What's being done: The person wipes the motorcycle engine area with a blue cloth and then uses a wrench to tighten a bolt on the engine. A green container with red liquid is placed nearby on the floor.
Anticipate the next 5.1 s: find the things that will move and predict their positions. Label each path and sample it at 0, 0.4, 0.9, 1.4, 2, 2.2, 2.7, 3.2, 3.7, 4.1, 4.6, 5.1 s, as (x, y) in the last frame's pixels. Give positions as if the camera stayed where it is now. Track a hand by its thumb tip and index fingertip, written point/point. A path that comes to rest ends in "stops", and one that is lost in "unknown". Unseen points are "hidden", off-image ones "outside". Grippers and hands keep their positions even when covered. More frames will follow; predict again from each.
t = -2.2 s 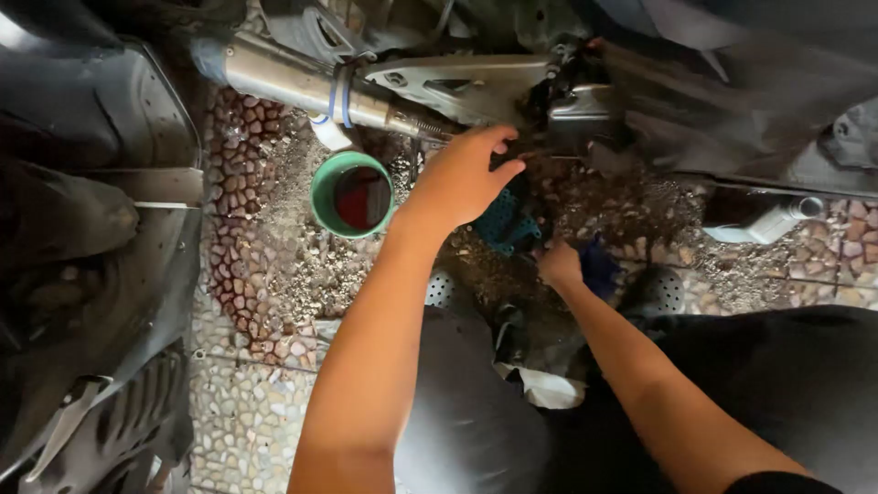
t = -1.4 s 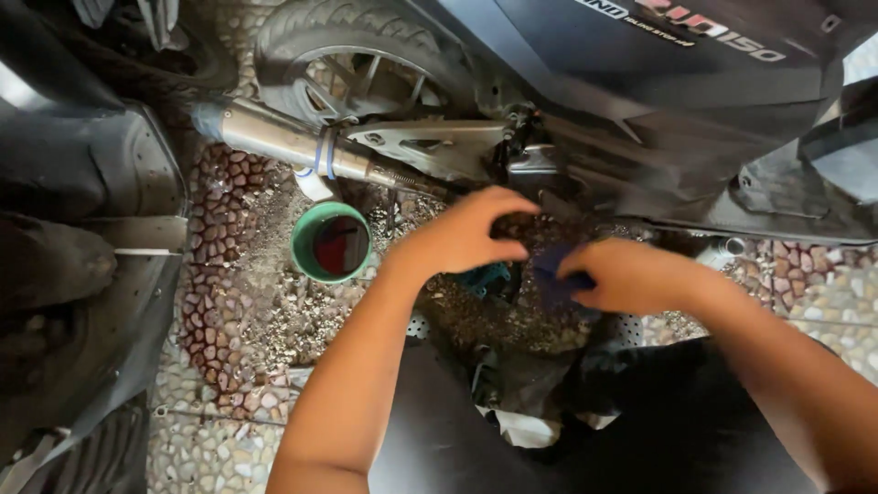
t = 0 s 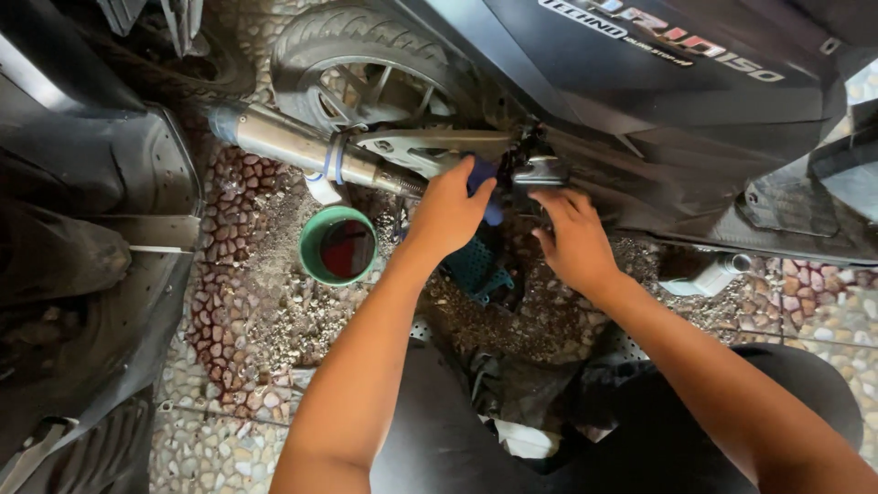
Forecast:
dark blue cloth: (484, 185) (490, 214) (501, 189) (495, 247) (529, 195) (525, 191) (525, 191) (534, 196) (521, 198) (527, 187) (522, 184) (520, 195)
left hand: (493, 181)/(475, 167) (489, 180)/(475, 174) (505, 186)/(491, 162) (487, 210)/(490, 202) (523, 204)/(523, 190) (522, 205)/(524, 196) (528, 206)/(524, 201) (531, 202)/(530, 187) (525, 190)/(522, 179) (531, 195)/(528, 180) (537, 192)/(525, 170) (513, 179)/(512, 175)
right hand: (536, 234)/(534, 193) (533, 257)/(543, 226) (527, 279)/(530, 267) (519, 235)/(524, 222) (530, 238)/(536, 226) (529, 242)/(533, 228) (540, 246)/(516, 234) (541, 247)/(534, 241) (518, 312)/(515, 305) (565, 274)/(586, 268) (557, 269)/(562, 268) (561, 243)/(562, 246)

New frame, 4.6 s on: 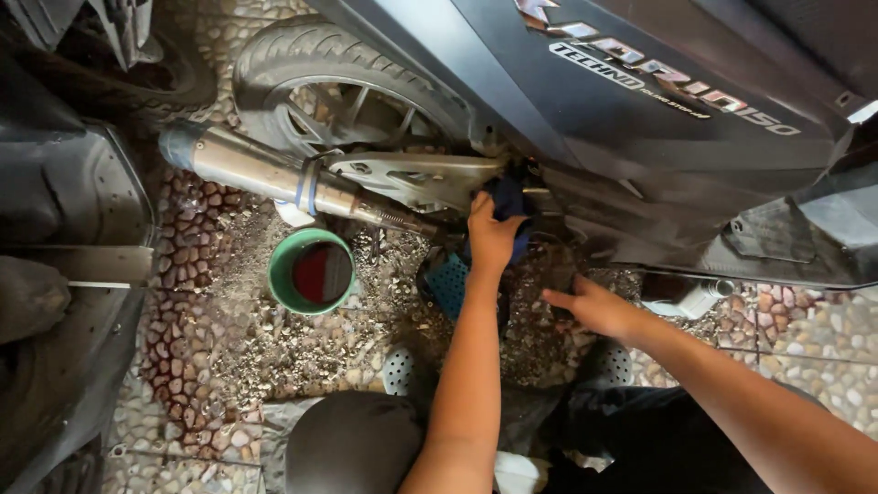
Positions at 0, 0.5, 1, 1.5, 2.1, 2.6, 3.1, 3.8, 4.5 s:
dark blue cloth: (509, 206) (504, 214) (510, 213) (496, 211) (528, 217) (535, 215) (545, 219) (547, 216) (541, 210)
left hand: (524, 215)/(512, 192) (496, 197)/(496, 193) (508, 213)/(509, 195) (490, 197)/(483, 191) (516, 196)/(507, 182) (508, 210)/(511, 176) (532, 206)/(537, 178) (532, 204)/(536, 182) (526, 189)/(526, 179)
right hand: (546, 294)/(548, 290) (549, 268)/(550, 269) (548, 267)/(550, 273) (548, 265)/(546, 273) (546, 267)/(543, 267) (551, 271)/(552, 280) stops

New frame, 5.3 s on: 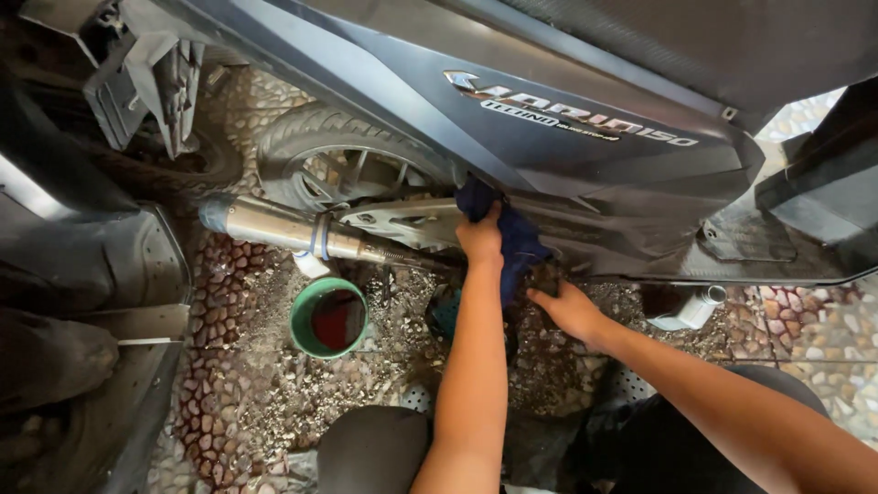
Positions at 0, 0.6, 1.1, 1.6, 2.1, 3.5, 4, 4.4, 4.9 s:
dark blue cloth: (510, 236) (509, 238) (508, 242) (505, 244) (498, 252) (532, 332) (531, 319) (535, 318) (515, 357)
left hand: (497, 204)/(485, 198) (491, 205)/(474, 204) (510, 220)/(487, 204) (493, 213)/(484, 204) (460, 243)/(475, 228) (501, 306)/(499, 314) (488, 328)/(479, 323) (491, 346)/(488, 338) (502, 331)/(493, 321)
right hand: (530, 291)/(535, 285) (525, 293)/(537, 289) (524, 296)/(535, 286) (523, 297)/(532, 285) (524, 294)/(533, 280) (529, 286)/(536, 291) (524, 324)/(538, 305) (529, 336)/(534, 318) (537, 357)/(542, 359)

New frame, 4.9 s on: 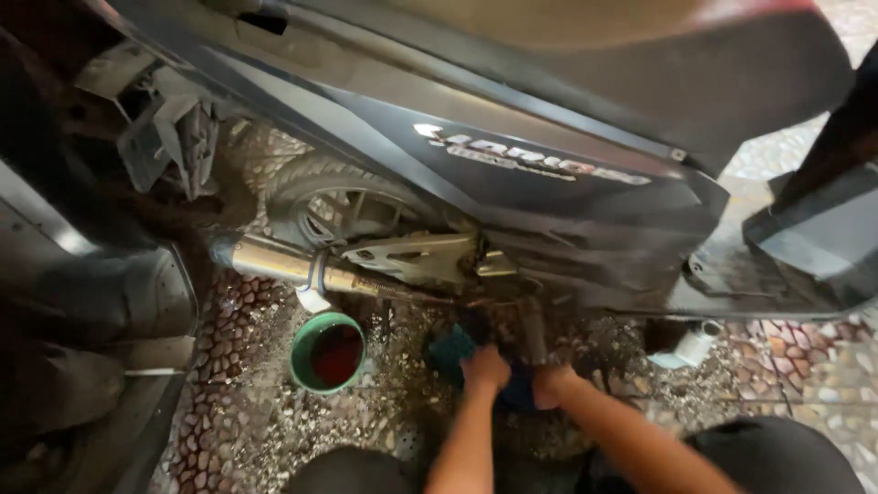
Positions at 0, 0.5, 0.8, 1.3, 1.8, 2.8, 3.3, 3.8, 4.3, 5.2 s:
dark blue cloth: (517, 384) (497, 377) (511, 361) (517, 326) (500, 317) (500, 281) (496, 278) (494, 284) (500, 286) (501, 286)
left hand: (503, 357)/(495, 347) (435, 340)/(456, 318) (496, 354)/(509, 336) (498, 300)/(509, 299) (458, 282)/(469, 271) (492, 280)/(478, 259) (488, 285)/(469, 275) (494, 262)/(502, 255) (498, 257)/(504, 252) (504, 267)/(508, 259)
right hand: (540, 386)/(546, 388) (518, 387)/(536, 366) (523, 335)/(530, 316) (534, 300)/(527, 260) (548, 282)/(542, 274) (513, 317)/(521, 312) (515, 319)/(539, 303) (515, 317)/(529, 306) (514, 320)/(528, 311) (511, 318)/(521, 309)

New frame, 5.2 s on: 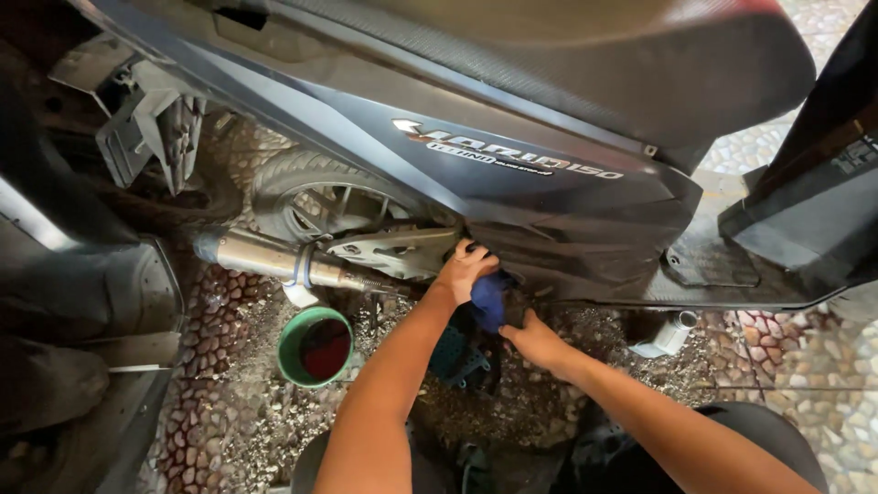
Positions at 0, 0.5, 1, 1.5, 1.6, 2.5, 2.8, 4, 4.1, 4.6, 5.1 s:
dark blue cloth: (490, 296) (490, 298) (484, 294) (489, 284) (488, 283) (490, 277) (485, 276) (481, 278) (481, 279) (483, 279) (466, 283)
left hand: (492, 278)/(495, 270) (482, 289)/(494, 265) (476, 283)/(486, 267) (491, 273)/(490, 264) (489, 271)/(487, 263) (477, 261)/(483, 240) (464, 268)/(462, 244) (473, 273)/(463, 272) (473, 276)/(464, 275) (493, 285)/(489, 272) (477, 297)/(468, 297)

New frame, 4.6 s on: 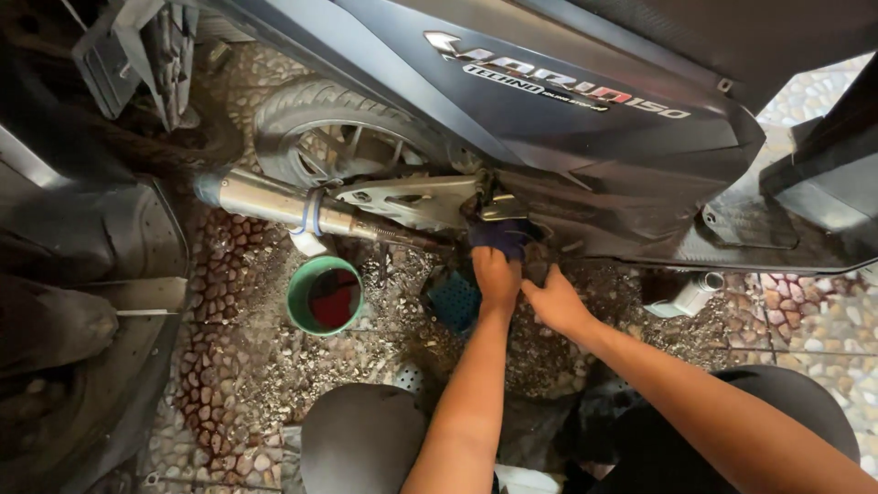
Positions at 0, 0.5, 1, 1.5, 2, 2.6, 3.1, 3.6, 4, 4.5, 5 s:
dark blue cloth: (499, 239) (479, 242) (505, 237) (495, 266) (498, 302) (511, 276) (526, 277) (527, 276) (517, 266) stops
left hand: (511, 246)/(507, 232) (491, 258)/(482, 257) (506, 262)/(500, 254) (480, 271)/(470, 269) (485, 310)/(479, 281) (466, 288)/(455, 252) (467, 287)/(459, 251) (469, 287)/(462, 249) (471, 291)/(465, 255) (470, 287)/(463, 252) (465, 287)/(457, 252)
right hand: (521, 280)/(533, 272) (521, 282)/(533, 270) (517, 284)/(527, 272) (545, 277)/(540, 287) (522, 297)/(524, 288) (535, 267)/(548, 255) (535, 272)/(549, 262) (552, 303)/(570, 295) (561, 311)/(579, 305) (537, 274)/(555, 272) (517, 248)/(533, 249)

